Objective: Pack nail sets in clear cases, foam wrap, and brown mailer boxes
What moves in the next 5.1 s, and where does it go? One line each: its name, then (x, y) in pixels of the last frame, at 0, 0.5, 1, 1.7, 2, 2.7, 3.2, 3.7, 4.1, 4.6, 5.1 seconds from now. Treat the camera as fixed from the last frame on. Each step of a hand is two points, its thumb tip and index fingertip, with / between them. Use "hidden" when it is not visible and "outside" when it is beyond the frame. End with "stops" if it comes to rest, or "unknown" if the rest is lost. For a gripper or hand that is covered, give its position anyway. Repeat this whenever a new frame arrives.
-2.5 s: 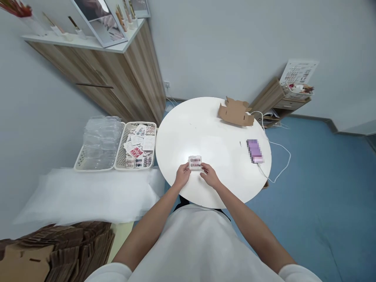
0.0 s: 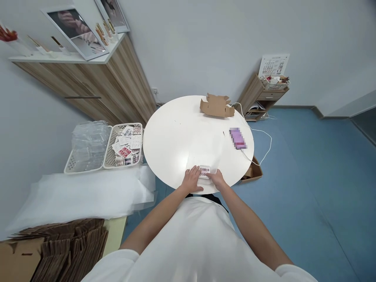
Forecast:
clear plastic case of press-on nails: (204, 172) (204, 176) (204, 180) hidden hidden hidden hidden hidden hidden hidden hidden
white foam wrap sheet: (207, 160) (204, 160) (201, 164) (205, 159) (205, 160) (201, 172) (200, 170) (201, 170) (201, 169) (201, 169) (198, 165)
left hand: (203, 190)/(202, 172) (194, 182)/(202, 176) (197, 184)/(202, 179) (201, 171)/(205, 167) (200, 169)/(204, 168) (202, 194)/(204, 178) (192, 172)/(191, 173) (190, 172)/(188, 161) (198, 184)/(204, 174) (199, 188)/(203, 176) (203, 187)/(205, 171)
right hand: (207, 174)/(211, 170) (216, 177)/(223, 167) (212, 184)/(208, 180) (208, 166)/(209, 169) (212, 166)/(211, 165) (206, 193)/(204, 183) (209, 171)/(208, 170) (214, 169)/(216, 162) (211, 174)/(219, 168) (213, 174)/(215, 172) (208, 171)/(206, 169)

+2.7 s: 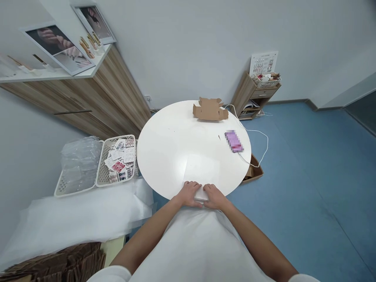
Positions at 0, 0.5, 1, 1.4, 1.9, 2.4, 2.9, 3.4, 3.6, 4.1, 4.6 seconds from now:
white foam wrap sheet: (199, 179) (198, 177) (199, 177) (199, 176) (198, 177) (194, 174) (194, 175) (187, 176) (191, 175) (194, 173) (195, 172)
left hand: (201, 204)/(203, 187) (190, 181)/(189, 182) (187, 181)/(185, 170) (197, 193)/(202, 182) (198, 198)/(202, 184) (202, 196)/(203, 179) (192, 195)/(190, 183) (184, 185)/(182, 182) (187, 187)/(186, 183) (196, 195)/(199, 186) (193, 188)/(195, 178)
right hand: (206, 202)/(203, 192) (207, 179)/(206, 177) (212, 175)/(213, 168) (209, 181)/(218, 173) (211, 181)/(213, 178) (206, 179)/(204, 176) (206, 186)/(203, 176) (199, 186)/(196, 176) (197, 186)/(195, 177) (199, 180)/(198, 177) (199, 188)/(197, 179)

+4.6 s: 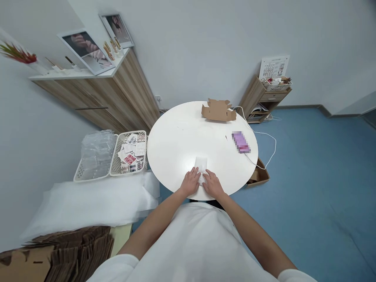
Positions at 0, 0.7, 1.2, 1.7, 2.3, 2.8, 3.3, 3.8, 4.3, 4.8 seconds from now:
white foam wrap sheet: (201, 169) (201, 184) (200, 177) (200, 176) (200, 175) (193, 172) (163, 157) (159, 152) stops
left hand: (198, 184)/(201, 175) (198, 199)/(202, 188) (196, 179)/(194, 175) (195, 178)/(196, 174) (193, 179)/(188, 177) (189, 176)/(187, 172) (159, 163)/(156, 158) (157, 160)/(154, 155) (158, 160)/(154, 154) (159, 163)/(152, 157)
right hand: (204, 185)/(202, 176) (205, 199)/(200, 187) (205, 175)/(205, 178) (207, 178)/(204, 174) (211, 184)/(211, 177) (199, 176)/(200, 172) (164, 161)/(168, 155) (160, 158)/(165, 150) (160, 157)/(164, 150) (169, 160)/(173, 153)

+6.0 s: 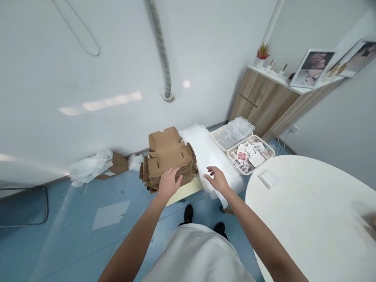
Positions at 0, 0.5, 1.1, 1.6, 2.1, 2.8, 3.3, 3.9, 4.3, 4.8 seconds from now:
brown cardboard mailer box: (168, 152) (169, 151) (167, 148) (167, 146) (180, 156) (272, 218) (297, 254) (298, 249) (301, 250) (300, 245)
left hand: (182, 176)/(181, 169) (172, 173)/(170, 168) (165, 167)/(168, 168) (158, 166)/(165, 164) (174, 180)/(180, 178) (247, 218)/(238, 196) (271, 238)/(273, 218) (275, 230)/(275, 212) (279, 265)/(296, 267) (281, 251)/(289, 261)
right hand: (205, 176)/(206, 169) (190, 154)/(190, 152) (178, 164)/(179, 164) (184, 165)/(189, 155) (199, 162)/(200, 153) (313, 279)/(328, 263) outside outside outside (346, 271)/(351, 270)

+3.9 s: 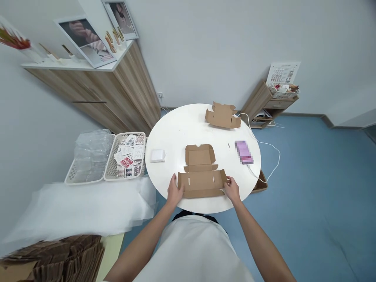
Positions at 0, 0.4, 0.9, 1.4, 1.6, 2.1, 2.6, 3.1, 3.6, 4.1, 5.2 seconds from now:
brown cardboard mailer box: (201, 173) (199, 172) (202, 166) (203, 165) (203, 165) (205, 163) (204, 165) (201, 167) (200, 168) (199, 168) (198, 170)
left hand: (182, 185)/(174, 174) (196, 201)/(200, 190) (193, 191)/(200, 189) (196, 190)/(203, 188) (197, 190)/(203, 189) (199, 185)/(201, 169) (198, 186)/(201, 167) (188, 189)/(175, 173) (183, 182)/(182, 177) (186, 181)/(183, 178) (193, 194)/(184, 172)
right hand: (226, 183)/(226, 177) (223, 178)/(230, 170) (214, 158)/(216, 153) (212, 157)/(212, 156) (212, 154)/(211, 153) (216, 160)/(214, 157) (213, 169)/(215, 154) (210, 188)/(206, 167) (208, 188)/(204, 168) (206, 191)/(202, 169) (206, 193)/(200, 171)

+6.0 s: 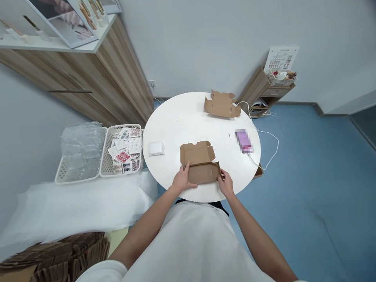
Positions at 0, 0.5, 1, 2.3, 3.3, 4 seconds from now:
white foam wrap sheet: (156, 148) (156, 148) (156, 148) (156, 148) (156, 149) (168, 158)
brown cardboard mailer box: (200, 163) (199, 163) (212, 164) (216, 152) (212, 150) (212, 150)
left hand: (197, 187)/(189, 163) (198, 187)/(191, 162) (210, 184)/(202, 164) (205, 170)/(196, 161) (154, 152)/(146, 148) (165, 164)/(161, 157)
right hand: (220, 176)/(221, 168) (209, 181)/(213, 170) (225, 175)/(225, 173) (228, 161)/(225, 158) (165, 151)/(168, 147) (175, 161)/(176, 156)

